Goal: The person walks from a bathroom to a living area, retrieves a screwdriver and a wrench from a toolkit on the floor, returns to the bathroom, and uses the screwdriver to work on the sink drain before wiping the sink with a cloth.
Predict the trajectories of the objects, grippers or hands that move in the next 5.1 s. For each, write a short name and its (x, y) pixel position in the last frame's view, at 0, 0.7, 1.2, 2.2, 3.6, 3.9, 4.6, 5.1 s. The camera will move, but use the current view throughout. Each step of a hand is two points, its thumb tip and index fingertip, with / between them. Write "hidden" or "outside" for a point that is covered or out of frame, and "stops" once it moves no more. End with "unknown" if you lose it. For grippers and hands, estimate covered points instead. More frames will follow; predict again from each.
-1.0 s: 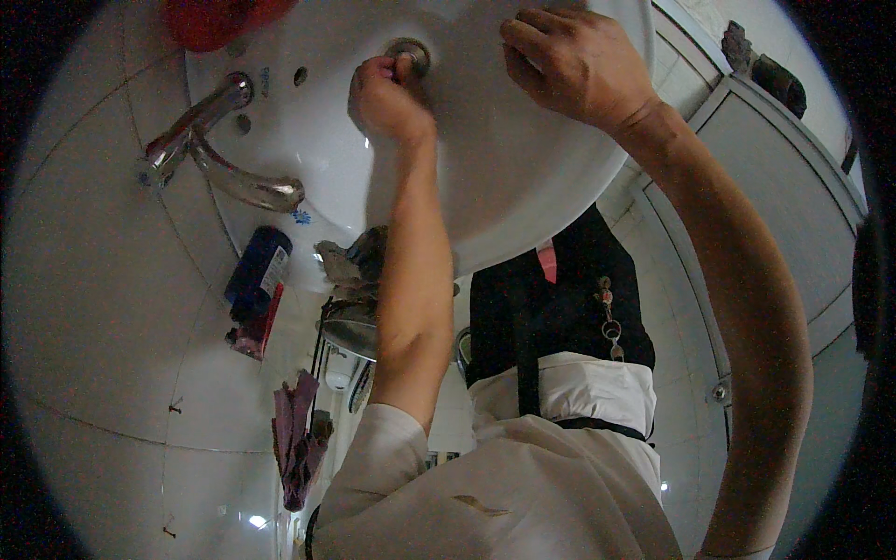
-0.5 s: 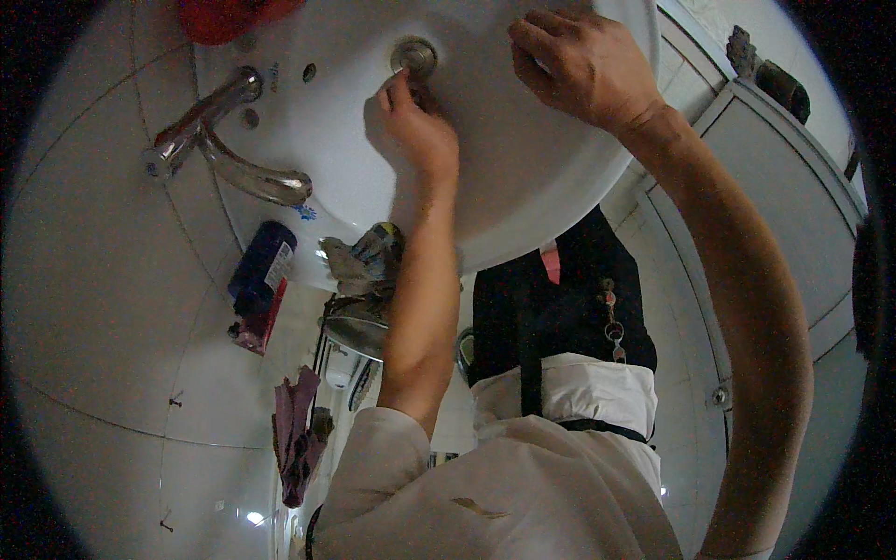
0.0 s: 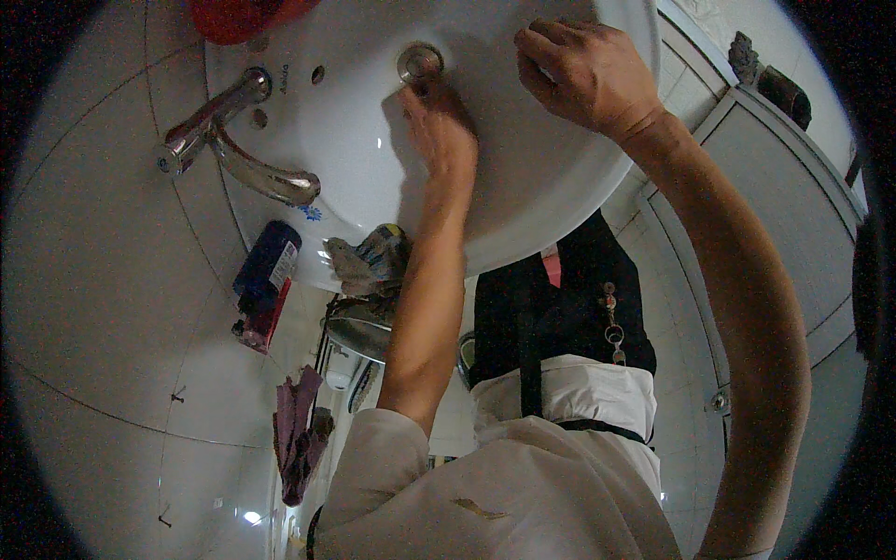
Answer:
gray cleaning cloth: (368, 263) (368, 263) (368, 263) (347, 314) (373, 185) (371, 68) (482, 194) (345, 98)
long red-handled screwdriver: hidden hidden hidden hidden (756, 176) (758, 213) (755, 182) (719, 157)
left hand: (440, 80)/(425, 75) (420, 77)/(408, 63) (423, 75)/(406, 56) (409, 247)/(394, 235) (386, 174)/(377, 145) (392, 96)/(342, 81) (463, 171)/(478, 134) (378, 107)/(356, 81)
right hand: (530, 58)/(534, 50) (527, 54)/(527, 46) (535, 50)/(543, 46) (538, 24)/(528, 2) (752, 210)/(749, 204) (749, 238)/(746, 231) (754, 212)/(746, 195) (745, 199)/(741, 187)

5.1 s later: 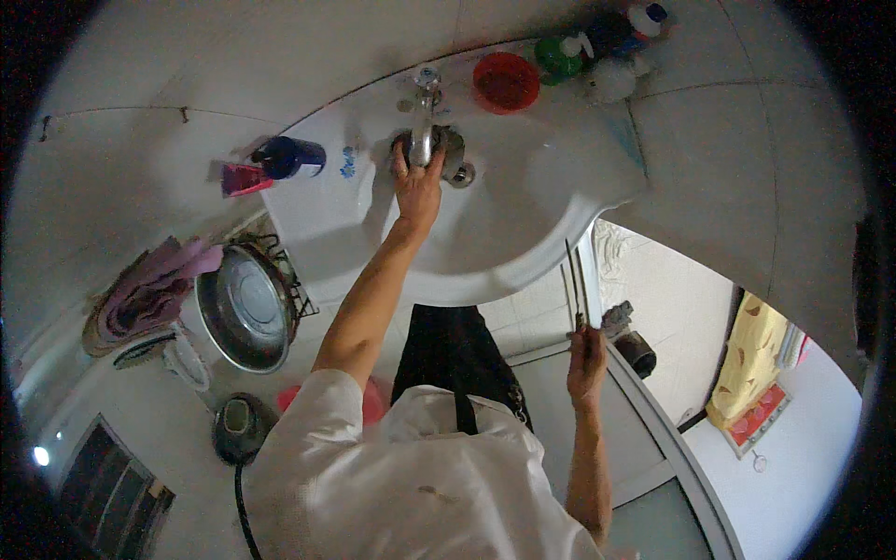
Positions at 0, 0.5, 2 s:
gray cleaning cloth: (438, 151) (468, 164) (484, 228)
long red-handled screwdriver: (577, 301) (578, 339) (574, 344)
left hand: (427, 170)/(439, 149) (475, 171)/(488, 153) (490, 210)/(490, 196)
right hand: (579, 334)/(579, 332) (571, 367)/(569, 363) (569, 369)/(566, 364)

